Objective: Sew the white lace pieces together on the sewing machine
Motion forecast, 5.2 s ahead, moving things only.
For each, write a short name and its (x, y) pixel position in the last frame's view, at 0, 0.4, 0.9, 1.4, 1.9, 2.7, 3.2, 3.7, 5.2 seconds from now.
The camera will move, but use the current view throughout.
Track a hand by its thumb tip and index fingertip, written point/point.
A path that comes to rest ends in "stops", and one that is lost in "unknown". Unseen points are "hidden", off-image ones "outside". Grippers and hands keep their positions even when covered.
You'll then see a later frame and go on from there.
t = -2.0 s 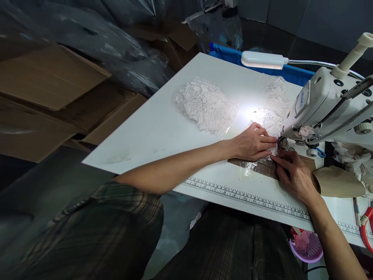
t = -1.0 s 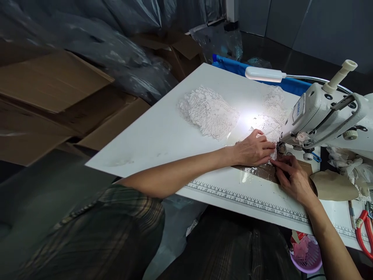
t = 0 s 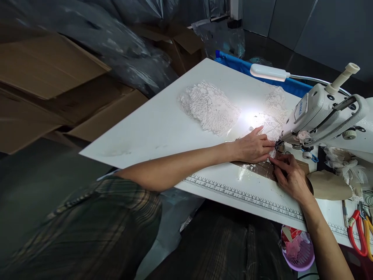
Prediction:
white lace piece: (267, 135) (267, 135) (267, 137) (267, 138) (267, 145) (265, 146) (258, 154) (253, 158) (259, 151)
left hand: (269, 154)/(272, 153) (270, 154)/(271, 151) (268, 155)/(273, 153) (267, 155)/(273, 154) (265, 161)/(269, 158) (268, 161)/(267, 163) (269, 148)/(270, 144) (266, 150)/(267, 147) (271, 139)/(269, 141)
right hand: (276, 166)/(267, 159) (276, 166)/(268, 159) (276, 167)/(267, 159) (274, 167)/(266, 159) (279, 165)/(269, 158) (276, 171)/(266, 167) (276, 165)/(269, 158) (263, 163)/(264, 158) (275, 162)/(269, 154)

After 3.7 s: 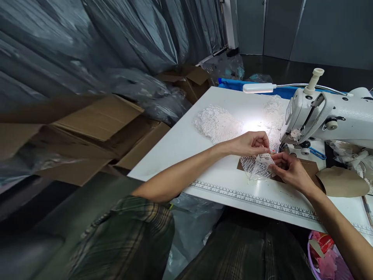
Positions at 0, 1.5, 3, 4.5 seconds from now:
white lace piece: (258, 162) (263, 155) (267, 147) (268, 144)
left hand: (268, 153)/(269, 150) (273, 142)/(272, 144) (268, 162)/(270, 165) (269, 163)/(273, 155)
right hand: (267, 165)/(269, 161) (280, 163)/(274, 156) (283, 173)/(269, 169) (282, 171)/(271, 166)

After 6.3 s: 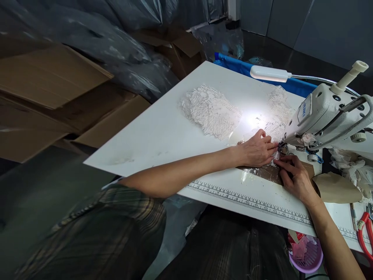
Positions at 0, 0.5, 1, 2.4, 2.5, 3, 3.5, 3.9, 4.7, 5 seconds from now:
left hand: (275, 156)/(274, 151) (275, 155)/(275, 151) (275, 154)/(274, 154) (276, 155)/(274, 157) (275, 156)/(272, 159) (275, 155)/(274, 156) (275, 151)/(275, 152) (274, 154)/(274, 157) stops
right hand: (282, 168)/(271, 162) (282, 168)/(271, 163) (282, 168)/(271, 161) (289, 163)/(282, 156) (288, 163)/(282, 157) (283, 164)/(274, 155) (293, 160)/(286, 155) (285, 163)/(278, 157) (282, 165)/(274, 155) (281, 164)/(275, 153)

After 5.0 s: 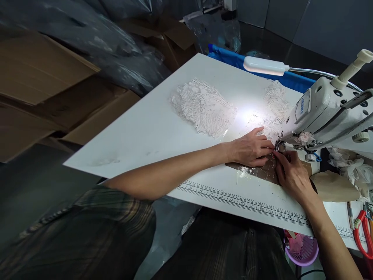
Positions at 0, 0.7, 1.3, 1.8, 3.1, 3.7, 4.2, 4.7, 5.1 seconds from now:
white lace piece: hidden hidden hidden hidden (217, 113) (243, 152) (272, 179) (259, 183) (261, 158)
left hand: (268, 158)/(269, 155) (268, 161)/(273, 149) (267, 161)/(275, 147) (269, 146)/(273, 133) (226, 118)/(222, 122) (244, 134)/(240, 135) (277, 182)/(283, 176) (264, 163)/(272, 163) (264, 150)/(267, 147)
right hand: (278, 163)/(272, 152) (285, 156)/(280, 156) (286, 163)/(288, 155) (283, 167)/(284, 153) (280, 170)/(279, 157) (281, 170)/(279, 158) (272, 185)/(265, 173) (268, 184)/(261, 182) (278, 154)/(275, 159)

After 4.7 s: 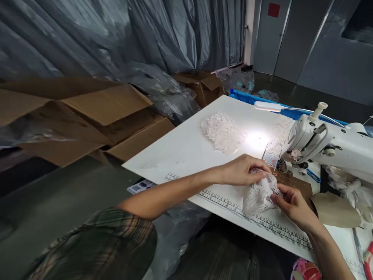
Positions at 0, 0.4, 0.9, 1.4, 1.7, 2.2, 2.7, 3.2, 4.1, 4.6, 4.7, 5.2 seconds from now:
white lace piece: (260, 194) (264, 175) (257, 172) (259, 172) (259, 172) (260, 173) (260, 175) (259, 174) (260, 171) (267, 159) (267, 158) (267, 155)
left hand: (265, 175)/(272, 176) (266, 166)/(269, 165) (273, 180)/(278, 178) (270, 179)/(271, 182) (270, 177)/(269, 181) (269, 178)/(273, 181) (270, 179)/(273, 180) (271, 178)/(271, 178) (271, 178)/(273, 174) (271, 173)/(277, 170) stops
right hand: (267, 193)/(262, 194) (278, 171)/(277, 177) (275, 181)/(272, 183) (287, 177)/(281, 175) (280, 181)/(273, 174) (281, 182)/(275, 172) (285, 181)/(277, 174) (280, 191)/(270, 181) (280, 190)/(270, 180) (279, 187)/(271, 176) stops

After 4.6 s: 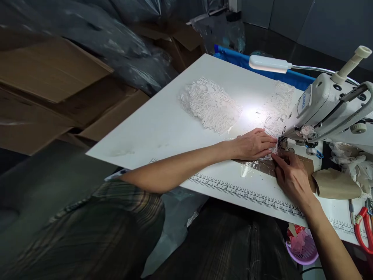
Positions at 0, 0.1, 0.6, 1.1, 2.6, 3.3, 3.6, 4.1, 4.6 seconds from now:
white lace piece: (266, 137) (267, 135) (267, 133) (267, 130) stops
left hand: (271, 152)/(277, 148) (271, 151)/(276, 149) (271, 150)/(277, 149) (270, 150)/(278, 149) (273, 147)/(275, 145) (273, 149)/(275, 149) (275, 148)/(275, 150) (276, 147)/(273, 148) (273, 144)/(270, 150)
right hand: (279, 166)/(271, 154) (280, 164)/(271, 154) (278, 164)/(270, 154) (279, 163)/(271, 154) (281, 158)/(275, 148) (291, 156)/(286, 153) (289, 157)/(284, 153) (290, 157)/(284, 155) (284, 160)/(276, 151)

